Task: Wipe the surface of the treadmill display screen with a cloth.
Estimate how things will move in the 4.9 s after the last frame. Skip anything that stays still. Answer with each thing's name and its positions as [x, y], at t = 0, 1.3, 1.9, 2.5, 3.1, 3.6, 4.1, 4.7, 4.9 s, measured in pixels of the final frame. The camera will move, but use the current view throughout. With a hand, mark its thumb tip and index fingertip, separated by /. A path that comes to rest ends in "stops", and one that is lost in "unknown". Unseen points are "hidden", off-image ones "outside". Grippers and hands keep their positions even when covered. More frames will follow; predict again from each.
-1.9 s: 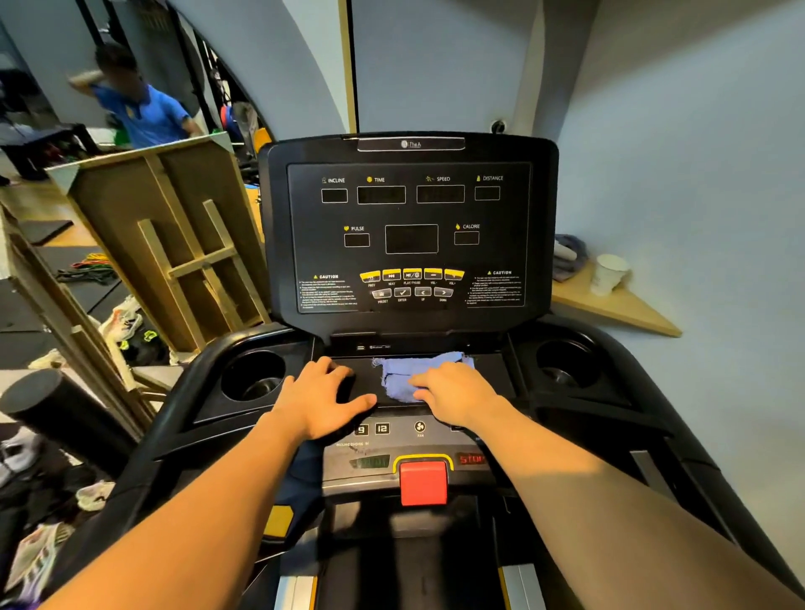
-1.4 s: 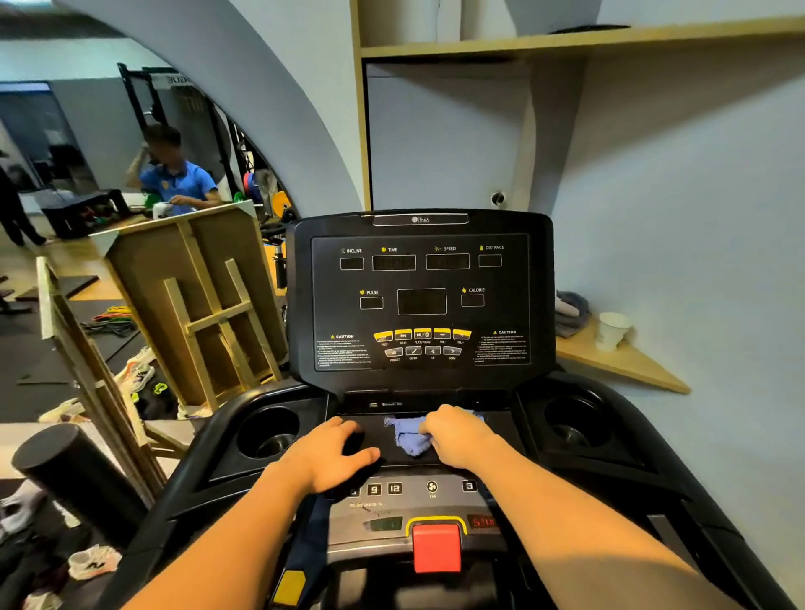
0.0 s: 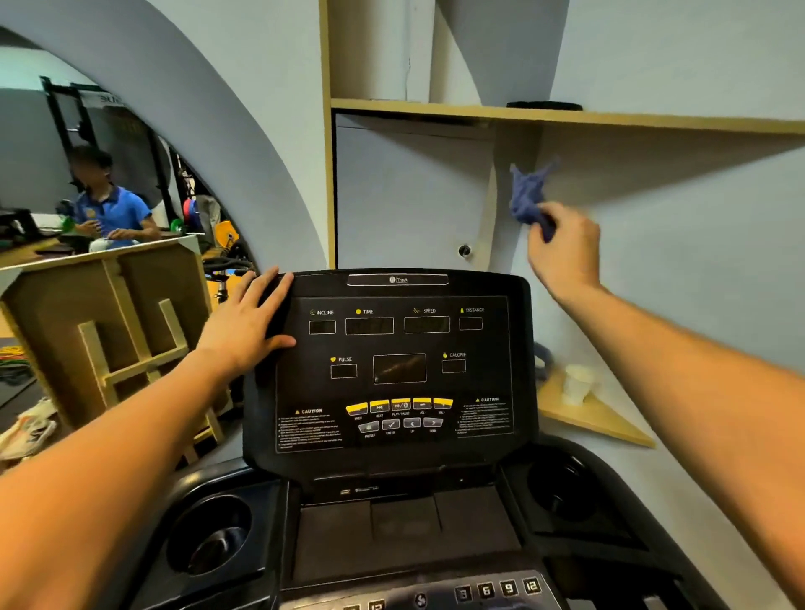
blue cleaning cloth: [531, 201] [415, 315] [360, 317] [513, 301] [373, 291] [275, 316] [276, 397] [283, 440] [299, 447]
left hand: [292, 342]/[284, 274] [279, 343]/[273, 274] [279, 344]/[271, 274] [275, 345]/[267, 276] [259, 348]/[250, 281] [223, 360]/[235, 309] [223, 358]/[241, 308] [253, 361]/[249, 306] [255, 363]/[250, 306]
right hand: [532, 245]/[523, 234] [375, 331]/[397, 292] [337, 332]/[338, 291] [488, 302]/[507, 269] [337, 297]/[353, 258] [238, 343]/[246, 297] [238, 424]/[248, 373] [246, 474]/[254, 422] [269, 486]/[276, 433]

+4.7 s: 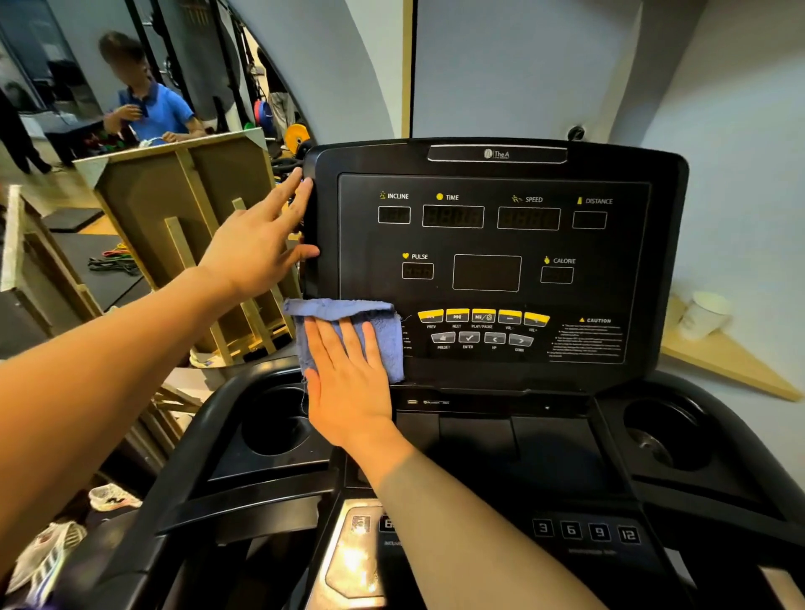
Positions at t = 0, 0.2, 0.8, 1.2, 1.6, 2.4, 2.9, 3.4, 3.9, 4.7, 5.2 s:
blue cleaning cloth: [348, 341] [366, 349] [414, 358] [476, 362] [554, 363] [600, 311] [630, 197] [524, 186] [437, 292] [552, 230] [480, 170]
left hand: [315, 250]/[310, 182] [317, 252]/[310, 183] [327, 273]/[317, 191] [336, 281]/[319, 190] [329, 283]/[333, 195] [329, 285]/[333, 197] [326, 284]/[335, 200] [330, 283]/[335, 198] [330, 283]/[333, 196] [331, 282]/[330, 192] [334, 282]/[330, 187]
right hand: [311, 370]/[318, 318] [334, 385]/[341, 332] [390, 406]/[399, 350] [451, 413]/[460, 352] [526, 414]/[537, 354] [564, 333]/[590, 280] [592, 195]/[620, 141] [487, 179]/[515, 129] [411, 312]/[405, 260] [523, 229]/[537, 178] [441, 160]/[462, 101]

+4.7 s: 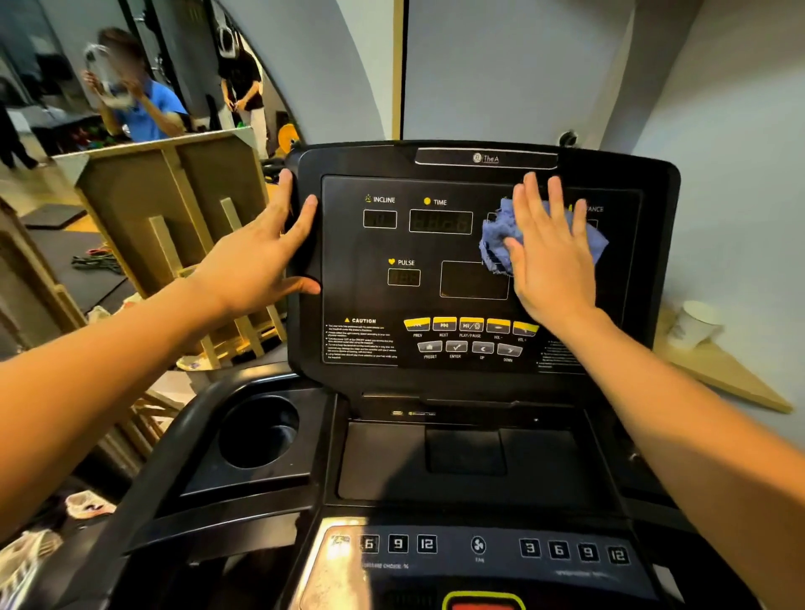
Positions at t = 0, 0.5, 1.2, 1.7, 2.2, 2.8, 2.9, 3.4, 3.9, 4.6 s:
blue cleaning cloth: [542, 238] [470, 174] [423, 319] [606, 335] [644, 193] [632, 296] [623, 336] [611, 375] [594, 369] [412, 358]
left hand: [314, 288]/[314, 194] [317, 288]/[313, 189] [315, 289]/[315, 195] [295, 290]/[306, 197] [296, 294]/[312, 203] [301, 294]/[316, 201] [300, 295]/[319, 204] [304, 292]/[315, 204] [302, 289]/[312, 201] [312, 289]/[310, 198]
right hand: [513, 236]/[527, 184] [429, 163]/[451, 104] [401, 334]/[385, 288] [571, 350]/[566, 299] [626, 202]/[630, 151] [606, 320]/[614, 268] [598, 358]/[605, 304] [583, 398]/[583, 346] [573, 398]/[547, 341] [396, 379]/[355, 334]

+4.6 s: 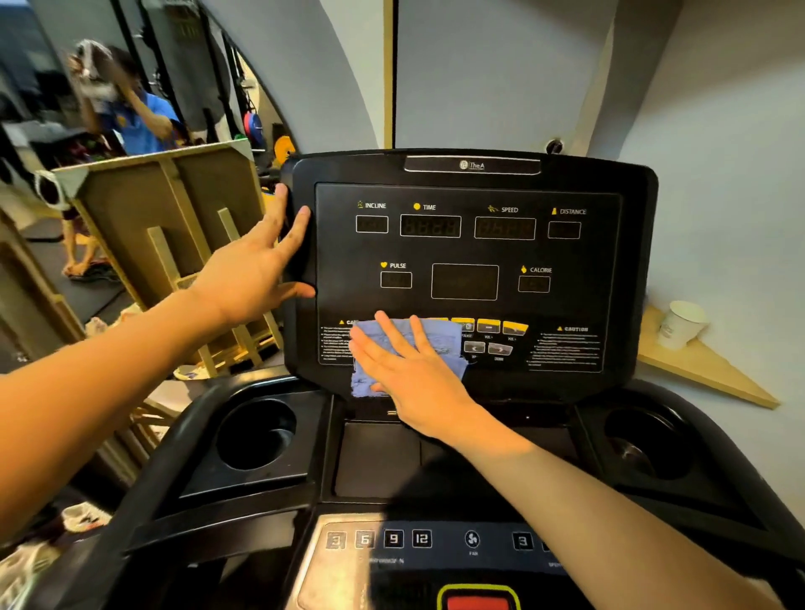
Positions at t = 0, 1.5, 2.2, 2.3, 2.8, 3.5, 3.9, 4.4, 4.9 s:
blue cleaning cloth: [406, 358] [452, 174] [627, 190] [623, 194] [597, 315] [568, 354] [450, 346] [355, 340] [356, 194]
left hand: [308, 292]/[305, 205] [298, 299]/[308, 230] [294, 296]/[308, 224] [293, 296]/[309, 225] [290, 296]/[311, 221] [298, 291]/[308, 222] [299, 292]/[306, 220] [298, 290]/[303, 220] [285, 272]/[296, 215]
right hand: [390, 380]/[350, 335] [438, 180]/[406, 128] [614, 194]/[604, 140] [610, 203]/[604, 148] [577, 351]/[571, 286] [542, 384]/[528, 318] [449, 371]/[404, 318] [351, 351]/[304, 307] [342, 210]/[304, 157]

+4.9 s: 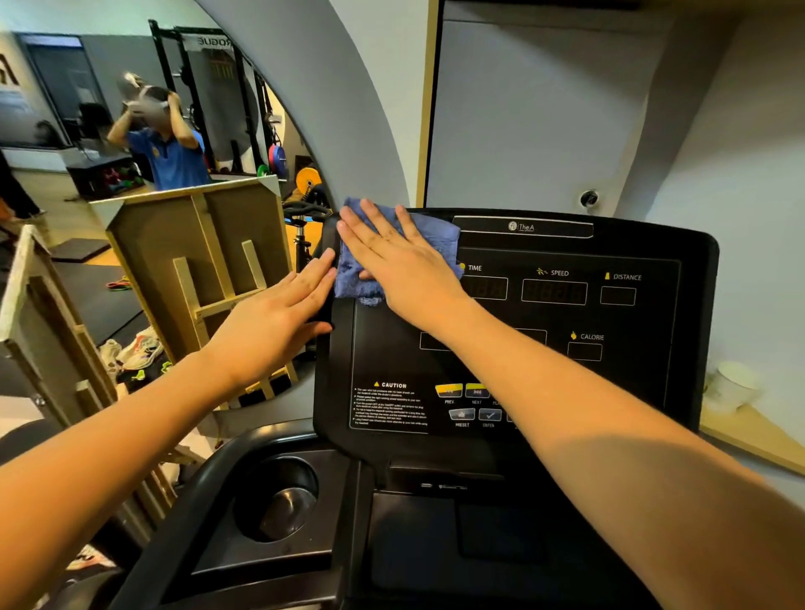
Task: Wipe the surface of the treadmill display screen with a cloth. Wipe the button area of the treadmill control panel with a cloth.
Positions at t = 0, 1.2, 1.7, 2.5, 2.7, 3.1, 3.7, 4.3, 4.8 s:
blue cleaning cloth: [396, 252] [656, 270] [641, 366] [515, 375] [473, 371] [409, 367] [425, 366] [481, 410] [643, 518]
left hand: [319, 330]/[334, 272] [311, 335]/[335, 273] [310, 333]/[335, 273] [315, 333]/[335, 273] [314, 333]/[334, 273] [316, 335]/[333, 274] [330, 373]/[337, 302] [343, 473]/[362, 385] outside/[393, 493]
right hand: [380, 266]/[346, 215] [635, 291]/[624, 231] [614, 399]/[605, 329] [488, 401]/[470, 343] [453, 397]/[424, 341] [397, 385]/[362, 336] [431, 383]/[387, 347] [514, 429]/[480, 370] [673, 553]/[638, 484]

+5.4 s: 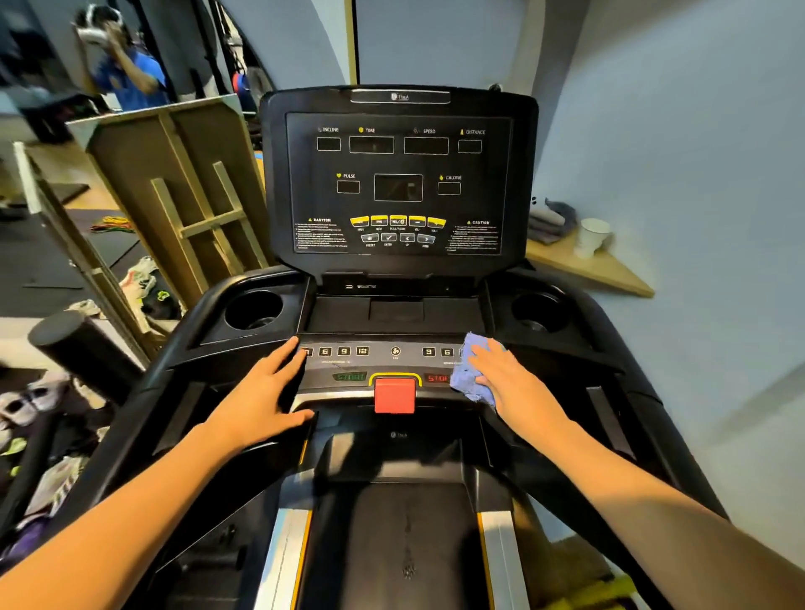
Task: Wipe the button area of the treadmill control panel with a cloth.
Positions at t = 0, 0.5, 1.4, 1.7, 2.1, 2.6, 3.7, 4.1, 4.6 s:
blue cleaning cloth: [481, 370] [494, 376] [335, 362] [311, 371] [301, 392] [370, 390] [485, 389] [471, 352] [366, 347]
left hand: [310, 418]/[301, 349] [307, 413]/[295, 346] [280, 438]/[275, 368] [274, 442]/[282, 393] [271, 442]/[279, 403] [278, 438]/[279, 373] stops
right hand: [485, 377]/[488, 373] [471, 392]/[472, 358] [305, 377]/[305, 339] [281, 393]/[278, 353] [279, 418]/[269, 383] [385, 407]/[339, 377] [483, 400]/[472, 353] [471, 346]/[473, 322] [338, 351]/[351, 327]

